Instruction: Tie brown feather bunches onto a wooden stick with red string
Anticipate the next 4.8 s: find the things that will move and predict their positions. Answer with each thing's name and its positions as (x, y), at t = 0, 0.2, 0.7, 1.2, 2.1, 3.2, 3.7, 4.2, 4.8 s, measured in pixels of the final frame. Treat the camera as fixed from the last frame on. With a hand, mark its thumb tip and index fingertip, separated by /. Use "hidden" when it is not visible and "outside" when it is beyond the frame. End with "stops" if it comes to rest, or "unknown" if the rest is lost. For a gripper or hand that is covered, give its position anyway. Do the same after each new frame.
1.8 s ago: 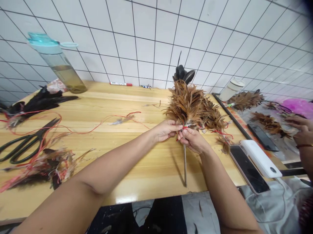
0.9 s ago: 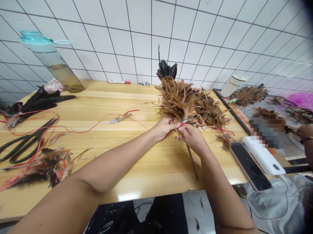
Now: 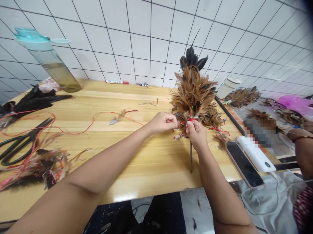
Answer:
feather duster on wooden stick: (192, 101) (189, 99) (175, 99) (156, 118) hidden (193, 77) (165, 89) (168, 80) (173, 89)
long red string: (95, 116) (99, 118) (97, 123) (93, 124) (89, 127) (101, 129) (103, 129) (98, 129) (103, 126)
left hand: (176, 126)/(176, 129) (183, 129)/(182, 133) (185, 125)/(185, 129) (167, 116)/(168, 120) (143, 115)/(143, 116) (180, 121)/(180, 126) (186, 116)/(180, 124) (175, 113)/(173, 118) (176, 119)/(173, 124)
right hand: (187, 121)/(186, 128) (187, 122)/(187, 129) (181, 126)/(181, 127) (177, 131)/(175, 132) unknown

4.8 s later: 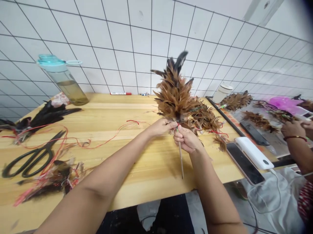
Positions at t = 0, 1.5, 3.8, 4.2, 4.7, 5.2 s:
feather duster on wooden stick: (175, 99) (189, 97) (179, 97) (181, 95) (169, 96) (165, 93)
left hand: (179, 125)/(176, 129) (166, 123)/(165, 123) (182, 126)/(181, 125) (186, 132)/(187, 130) (193, 125)/(190, 126) unknown
right hand: (178, 125)/(178, 131) (191, 122)/(191, 126) (185, 123)/(184, 130) (189, 123)/(188, 131) (186, 126)/(185, 121) (177, 128)/(177, 122)

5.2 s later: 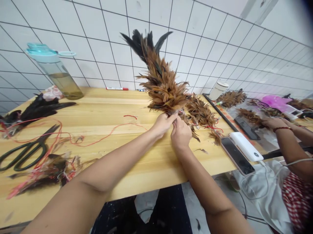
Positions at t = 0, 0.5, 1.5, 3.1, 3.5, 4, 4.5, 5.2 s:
feather duster on wooden stick: (164, 88) (168, 86) (173, 87) (168, 88) (177, 88) (193, 88) (194, 90) (221, 102)
long red string: (115, 130) (112, 130) (116, 131) (112, 132) (116, 130) (117, 130) (113, 132) (124, 140)
right hand: (175, 122)/(175, 116) (174, 120)/(172, 125) (178, 124)/(176, 128) unknown

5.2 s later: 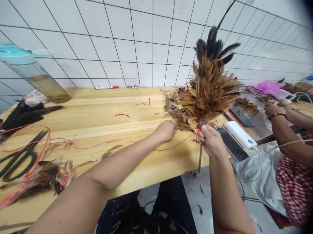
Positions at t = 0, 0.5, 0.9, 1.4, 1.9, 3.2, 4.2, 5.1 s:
feather duster on wooden stick: (211, 92) (191, 99) (180, 93) (181, 93) (188, 86) (201, 48) (187, 64) (153, 82)
long red string: (115, 140) (111, 141) (109, 141) (110, 141) (108, 142) hidden (111, 141) (109, 143)
brown feather bunch: (183, 122) (178, 113) (172, 110) (170, 112) hidden hidden hidden hidden
left hand: (175, 129)/(174, 129) (185, 125)/(182, 126) (181, 121)/(177, 122) (184, 122)/(180, 124) (183, 128)/(184, 130) unknown

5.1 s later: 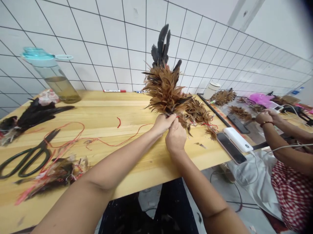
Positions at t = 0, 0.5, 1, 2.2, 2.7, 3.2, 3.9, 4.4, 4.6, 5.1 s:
feather duster on wooden stick: (165, 90) (171, 91) (175, 87) (178, 90) (175, 98) (172, 95) (184, 97) (206, 97) (222, 92) (212, 105)
long red string: (122, 143) (124, 143) (126, 144) (113, 148) (131, 140) (111, 150) (139, 139) (112, 152) (119, 142) (124, 141)
right hand: (173, 126)/(174, 119) (182, 124)/(176, 132) (180, 120)/(179, 126) (182, 122)/(175, 127) unknown

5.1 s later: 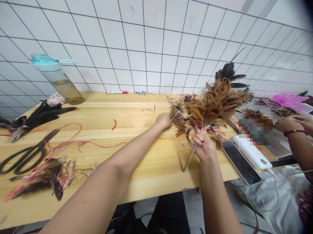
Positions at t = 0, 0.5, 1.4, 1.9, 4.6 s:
feather duster on wooden stick: (214, 109) (197, 110) (200, 107) (201, 109) hidden
long red string: (110, 146) (104, 152) (140, 146) (139, 145) hidden
brown feather bunch: (178, 117) (174, 112) (163, 100) (169, 101) (182, 122)
right hand: (203, 127)/(199, 132) (195, 128)/(190, 132) stops

